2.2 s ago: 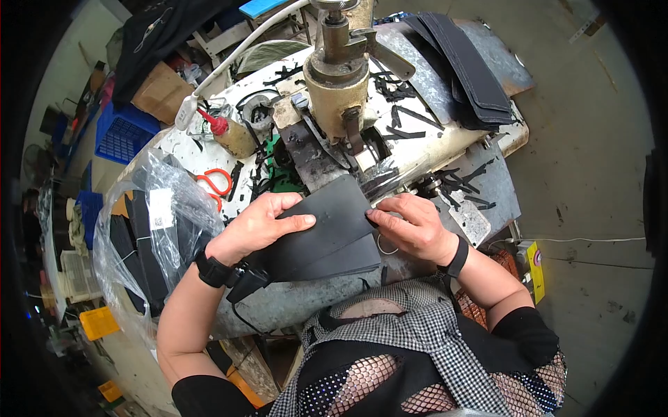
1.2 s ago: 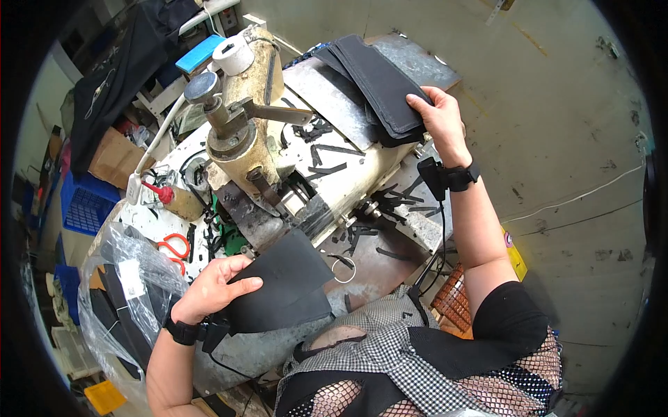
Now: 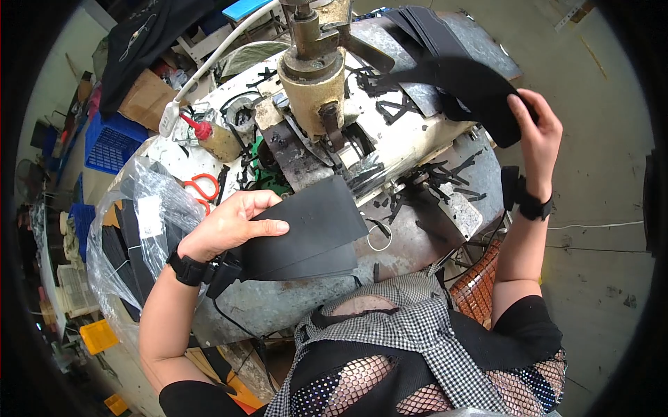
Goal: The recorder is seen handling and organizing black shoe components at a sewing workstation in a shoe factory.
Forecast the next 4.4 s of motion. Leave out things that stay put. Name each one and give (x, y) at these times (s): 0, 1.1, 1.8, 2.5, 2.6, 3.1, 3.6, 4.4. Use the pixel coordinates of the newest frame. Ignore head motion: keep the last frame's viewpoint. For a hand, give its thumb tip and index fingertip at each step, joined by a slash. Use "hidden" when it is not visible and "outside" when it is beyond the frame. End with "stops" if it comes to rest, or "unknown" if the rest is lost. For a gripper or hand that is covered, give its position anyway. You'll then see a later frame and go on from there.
thin bunch of black shoe pieces: (303, 235) (304, 252) (309, 242) (315, 236) (313, 233) (311, 225) (310, 229) (315, 229)
black leather strip: (308, 221) (457, 80) hidden hidden hidden hidden hidden hidden
black leather strip: hidden hidden (313, 235) (355, 177) (396, 145) (456, 60) hidden hidden
black leather strip: hidden hidden hidden hidden hidden (312, 215) (477, 83) hidden
black leather strip: hidden hidden hidden hidden hidden hidden (313, 223) (427, 86)
left hand: (288, 230)/(291, 218) (286, 247)/(290, 226) (289, 232)/(289, 221) (306, 205)/(303, 194) (300, 223)/(302, 200) (296, 210)/(296, 205) (298, 219)/(299, 204) (302, 219)/(302, 203)
right hand: (513, 102)/(513, 97) (493, 106)/(497, 105) (485, 85)/(494, 90) (433, 154)/(421, 138) (468, 132)/(463, 115) (474, 117)/(487, 95) (510, 104)/(510, 98) (479, 112)/(485, 101)

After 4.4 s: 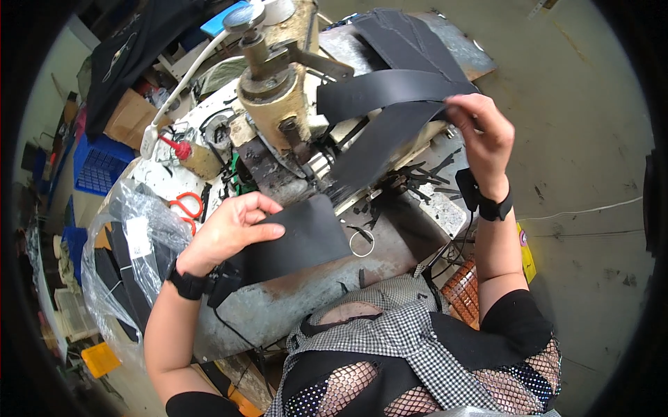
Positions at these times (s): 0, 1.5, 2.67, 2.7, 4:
thin bunch of black shoe pieces: (294, 240) (297, 272) (290, 248) (289, 246) hidden
black leather strip: (391, 90) (478, 33) (421, 52) (421, 52) hidden
black leather strip: hidden hidden (307, 272) (305, 269) (385, 141)
left hand: (280, 232)/(280, 215) (282, 263)/(286, 248) (276, 224)/(274, 234) (276, 222)/(274, 232) (280, 206)/(272, 199)
right hand: (449, 110)/(454, 98) (497, 17)/(491, 10) (347, 237)/(328, 221) (345, 236)/(327, 221) (457, 125)/(450, 110)

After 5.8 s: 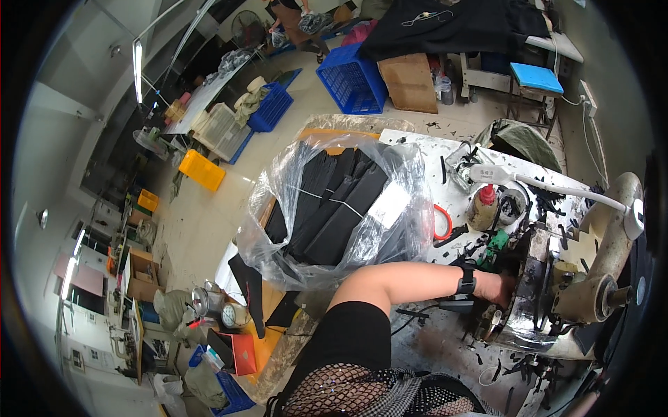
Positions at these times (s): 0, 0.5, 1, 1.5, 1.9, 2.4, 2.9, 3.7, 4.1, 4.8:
left hand: (508, 312)/(525, 305) (507, 316)/(512, 315) (516, 301)/(528, 294) (511, 306)/(523, 298) (510, 307)/(522, 298) (513, 307)/(524, 297) (501, 267)/(494, 257) (543, 306)/(550, 284) (496, 405)/(504, 398) (388, 371)/(397, 367)

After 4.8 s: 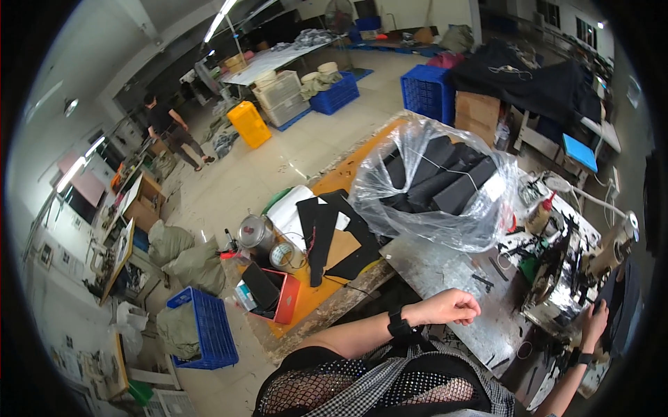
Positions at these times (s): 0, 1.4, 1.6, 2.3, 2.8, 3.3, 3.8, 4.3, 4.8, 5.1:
large stack of black shoe pieces: (620, 304) (618, 304) (618, 306) hidden (614, 315) (612, 312) (611, 316) (591, 350) (524, 353) (521, 355)
left hand: (474, 315)/(476, 316) (574, 358)/(573, 358) (573, 358)/(573, 358) (616, 314)/(610, 308) (628, 299)/(616, 276) (619, 312)/(614, 296) (619, 319)/(615, 295) (558, 370)/(577, 335) (498, 365)/(531, 336) (499, 362)/(525, 340)

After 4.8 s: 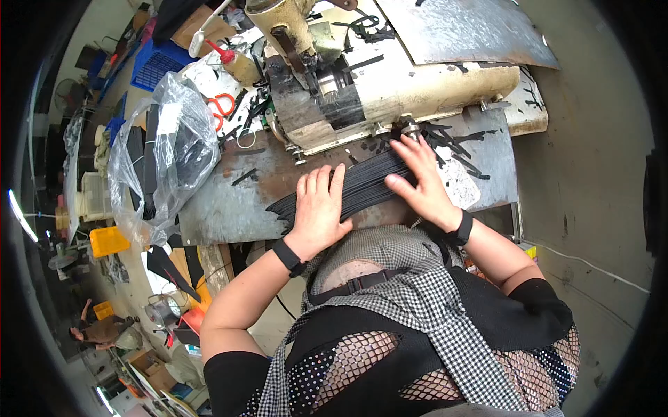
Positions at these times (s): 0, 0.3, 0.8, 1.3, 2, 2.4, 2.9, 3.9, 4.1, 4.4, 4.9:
large stack of black shoe pieces: (355, 188) (355, 192) (181, 202) (202, 262) (201, 258) (240, 242) (250, 201) (245, 214) stops
white rubber band: hidden hidden (350, 182) (305, 191) (241, 204) (227, 195) (239, 194) hidden hidden hidden hidden
clear plastic bag of black bundles: (162, 156) (162, 156) (162, 156) (162, 156) (162, 156) (162, 156) (162, 156) (182, 152) (173, 159) (177, 160) (173, 174)
banded bundle of black shoe pieces: (155, 151) (155, 151) (155, 151) (155, 151) (155, 151) (155, 151) (155, 151) (155, 151) (155, 153) (151, 158) (145, 164)
left hand: (348, 219)/(341, 167) (346, 216)/(341, 175) (204, 224)/(192, 197) (217, 280)/(206, 249) (215, 289)/(216, 240) (247, 264)/(233, 208) (248, 210)/(255, 168) (125, 202)/(128, 202) (113, 202)/(116, 202) (104, 214)/(107, 217) (113, 219)/(125, 215)
right hand: (389, 188)/(395, 149) (388, 187)/(397, 149) (321, 253)/(309, 229) (349, 191)/(353, 187) (229, 174)/(221, 179) (226, 182)/(224, 181) (270, 208)/(267, 202) (175, 150)/(199, 113) (193, 132)/(211, 111) (214, 111)/(212, 111) (167, 115)/(170, 120)

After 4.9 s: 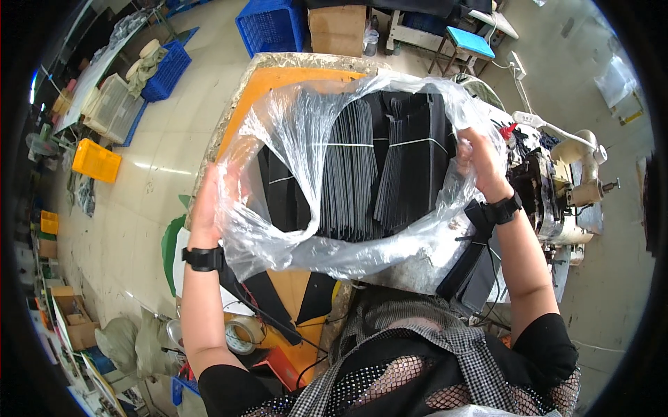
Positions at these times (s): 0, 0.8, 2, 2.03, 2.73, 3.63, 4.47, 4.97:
clear plastic bag of black bundles: (350, 172) (346, 181) (326, 210) (320, 208) (294, 172) (361, 189) (355, 160) (359, 133)
banded bundle of black shoe pieces: (415, 158) (415, 161) (413, 167) (407, 166) hidden (480, 69) (480, 69) hidden
left hand: (214, 167)/(237, 176) (242, 168)/(260, 180) (174, 187)/(180, 214) (164, 189)/(170, 215) (213, 14)/outside (314, 65)/(326, 68) (229, 189)/(226, 196) (176, 76)/(162, 88)
right hand: (462, 134)/(461, 141) (468, 143)/(464, 137) (424, 145)/(421, 140) (415, 148)/(412, 144) (357, 161)/(356, 152) (369, 117)/(344, 92) (492, 66)/(485, 54) (536, 58)/(525, 45)

